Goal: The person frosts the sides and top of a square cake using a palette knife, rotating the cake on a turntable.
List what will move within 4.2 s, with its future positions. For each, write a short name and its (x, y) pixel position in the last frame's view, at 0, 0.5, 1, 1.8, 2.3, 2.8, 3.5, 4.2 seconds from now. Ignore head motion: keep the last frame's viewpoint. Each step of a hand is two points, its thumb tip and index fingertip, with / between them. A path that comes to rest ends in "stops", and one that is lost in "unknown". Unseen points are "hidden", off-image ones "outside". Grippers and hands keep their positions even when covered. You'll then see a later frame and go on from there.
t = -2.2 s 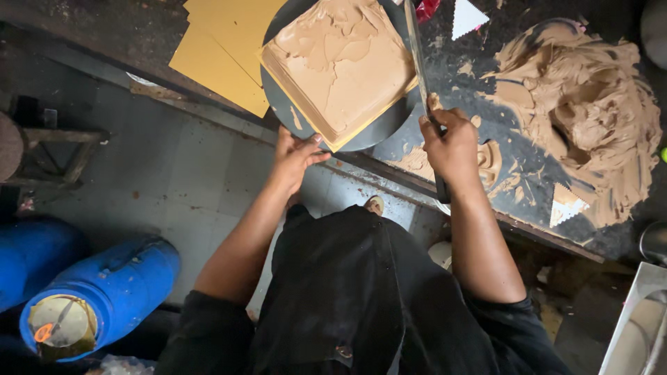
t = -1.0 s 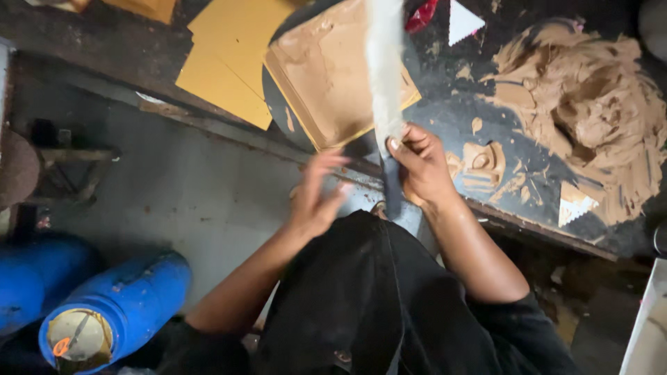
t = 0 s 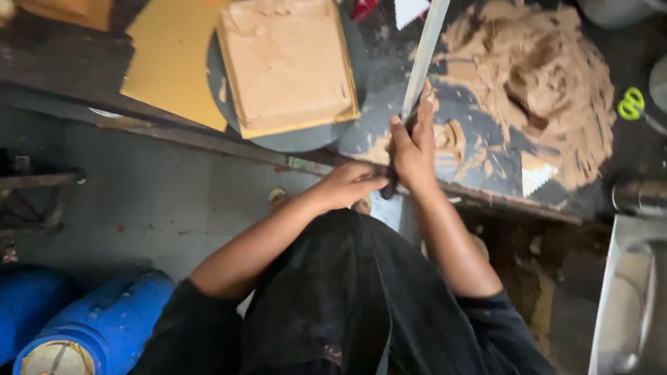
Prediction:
long palette knife with black handle: (415, 89) (372, 85) (331, 90) (440, 190) (399, 82) (359, 92) (315, 98) (493, 189)
square frosted cake on gold board: (289, 63) (286, 67) (283, 63) (282, 68) (282, 68) (278, 65) (278, 65) (274, 69)
round dark grey turntable: (289, 73) (283, 72) (282, 71) (280, 72) (280, 72) (275, 71) stops
left hand: (370, 175)/(370, 168) (252, 136)/(251, 142) (253, 138)/(255, 140) (382, 211)/(368, 203) (371, 172)/(370, 163) (256, 137)/(259, 142) (260, 139)/(264, 140) (397, 211)/(391, 182)
right hand: (393, 123)/(407, 106) (374, 109)/(380, 98) (340, 115)/(344, 107) (538, 135)/(541, 123) (375, 141)/(394, 110) (367, 127)/(373, 111) (329, 135)/(329, 121) (531, 122)/(538, 116)

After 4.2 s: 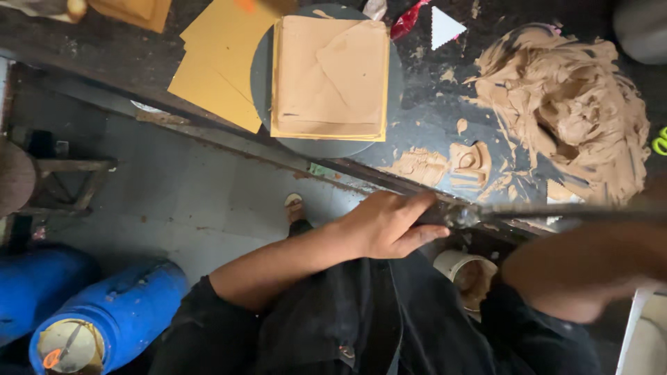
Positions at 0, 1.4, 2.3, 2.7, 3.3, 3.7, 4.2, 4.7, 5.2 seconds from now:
long palette knife with black handle: (532, 213) (409, 102) (327, 128) (440, 82) (446, 106) (440, 100) (404, 93) (383, 85) (339, 111)
left hand: (432, 223)/(427, 195) (294, 138)/(288, 136) (296, 142)/(292, 141) (391, 178)/(402, 175) (394, 173)/(386, 181) (300, 164)/(300, 159) (270, 133)/(272, 126) (284, 141)/(285, 136) (288, 144)/(291, 136)
right hand: (572, 152)/(579, 147) (411, 127)/(417, 121) (355, 150)/(347, 144) (426, 143)/(423, 144) (458, 165)/(466, 132) (435, 145)/(444, 126) (407, 128)/(416, 114) (391, 122)/(397, 104) (359, 145)/(361, 123)

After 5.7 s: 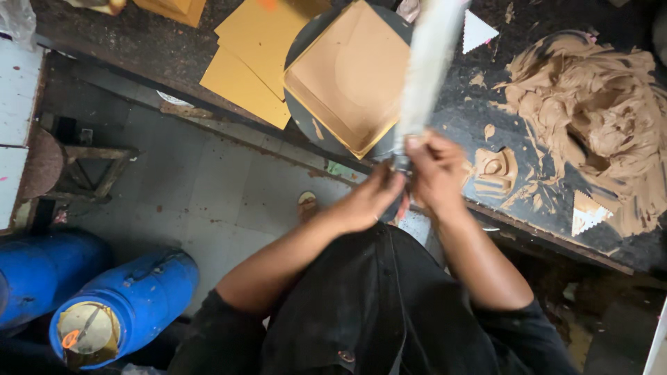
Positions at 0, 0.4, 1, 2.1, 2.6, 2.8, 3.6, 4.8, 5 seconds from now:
long palette knife with black handle: (419, 94) (533, 156) (540, 97) (427, 86) (407, 91) (362, 112) (502, 96) hidden hidden
left hand: (405, 175)/(413, 172) (437, 196)/(429, 184) (288, 75)/(278, 68) (318, 139)/(337, 136) (320, 141)/(343, 141) (312, 143)/(341, 141) (430, 187)/(435, 176) (374, 157)/(361, 152) (308, 164)/(312, 153)
right hand: (413, 142)/(410, 147) (642, 173)/(656, 164) (496, 140)/(515, 116) (425, 123)/(440, 109) (410, 129)/(420, 114) (382, 155)/(384, 133) (479, 142)/(480, 146) (550, 169)/(568, 148) (516, 163)/(514, 160)

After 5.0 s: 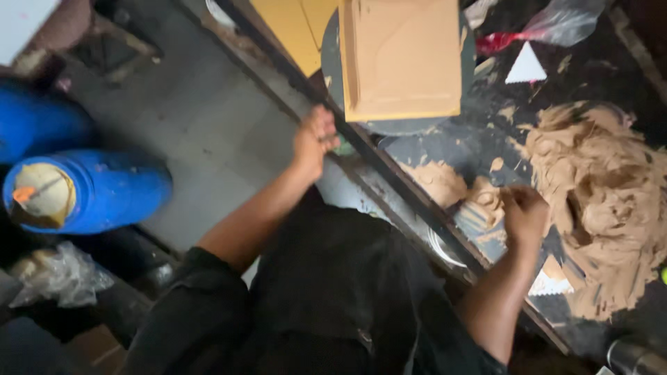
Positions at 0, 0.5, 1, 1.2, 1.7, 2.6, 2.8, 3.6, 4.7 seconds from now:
small frosting-covered scraper piece: (502, 194) (458, 112) (467, 86) (474, 84) (466, 89) (380, 135) (396, 129) (465, 104) (424, 104)
left hand: (315, 116)/(323, 111) (322, 51)/outside (330, 46)/(328, 3) (331, 49)/(330, 11) (332, 53)/(330, 15) (335, 56)/(329, 22) (329, 68)/(320, 36) (343, 46)/outside (336, 48)/outside
right hand: (507, 198)/(506, 195) (461, 110)/(455, 117) (468, 82)/(466, 91) (476, 87)/(471, 93) (466, 89)/(473, 94) (376, 145)/(386, 146) (456, 163)/(474, 147) (471, 107)/(476, 109) (429, 106)/(428, 109)

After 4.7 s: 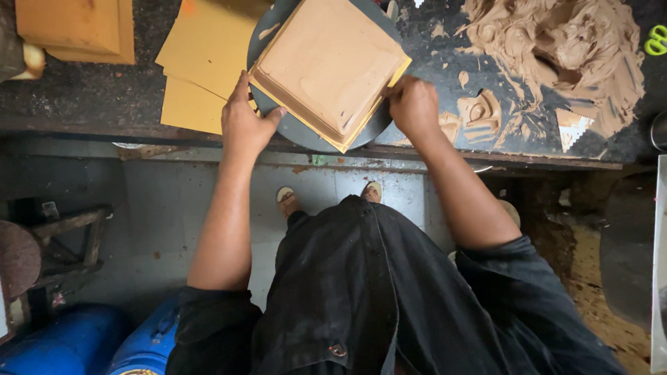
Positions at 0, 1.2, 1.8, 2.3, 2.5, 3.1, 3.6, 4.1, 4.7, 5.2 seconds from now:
small frosting-covered scraper piece: (387, 92) hidden (412, 62) (404, 64) (397, 72) (365, 124) (492, 97) (444, 75) (413, 47) (411, 49)
left hand: (282, 111)/(242, 71) (266, 122)/(245, 98) (297, 119)/(229, 55) (301, 122)/(232, 62) (302, 122)/(234, 63) (306, 124)/(237, 68) (247, 126)/(236, 109) (282, 126)/(305, 113) (296, 131)/(248, 89) (303, 125)/(243, 87)
right hand: (393, 91)/(393, 93) (504, 119)/(546, 74) (415, 61)/(423, 62) (404, 63)/(413, 67) (398, 69)/(406, 72) (367, 124)/(374, 128) (499, 108)/(510, 107) (440, 73)/(451, 69) (415, 48)/(424, 49) (415, 47)/(422, 50)

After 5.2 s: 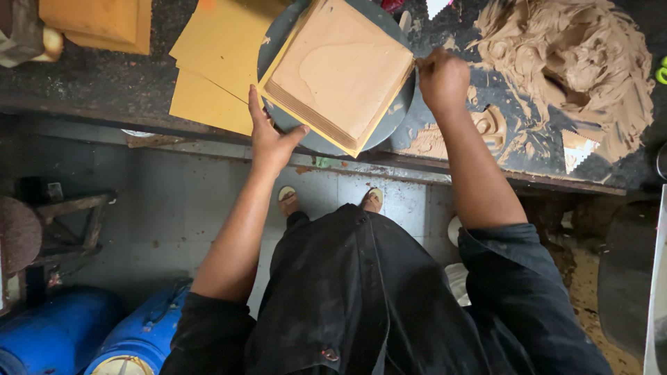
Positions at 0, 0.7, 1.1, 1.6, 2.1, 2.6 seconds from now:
small frosting-covered scraper piece: (418, 63) (404, 80) (391, 103) (376, 177) hidden hidden
left hand: (305, 128)/(250, 87) (309, 129)/(251, 91) (309, 131)/(252, 93) (311, 137)/(258, 103) (270, 124)/(277, 114) (249, 136)/(265, 128)
right hand: (422, 61)/(429, 64) (408, 82)/(409, 83) (395, 104)/(400, 107) (382, 174)/(393, 154) (472, 147)/(514, 96) (473, 119)/(527, 73)

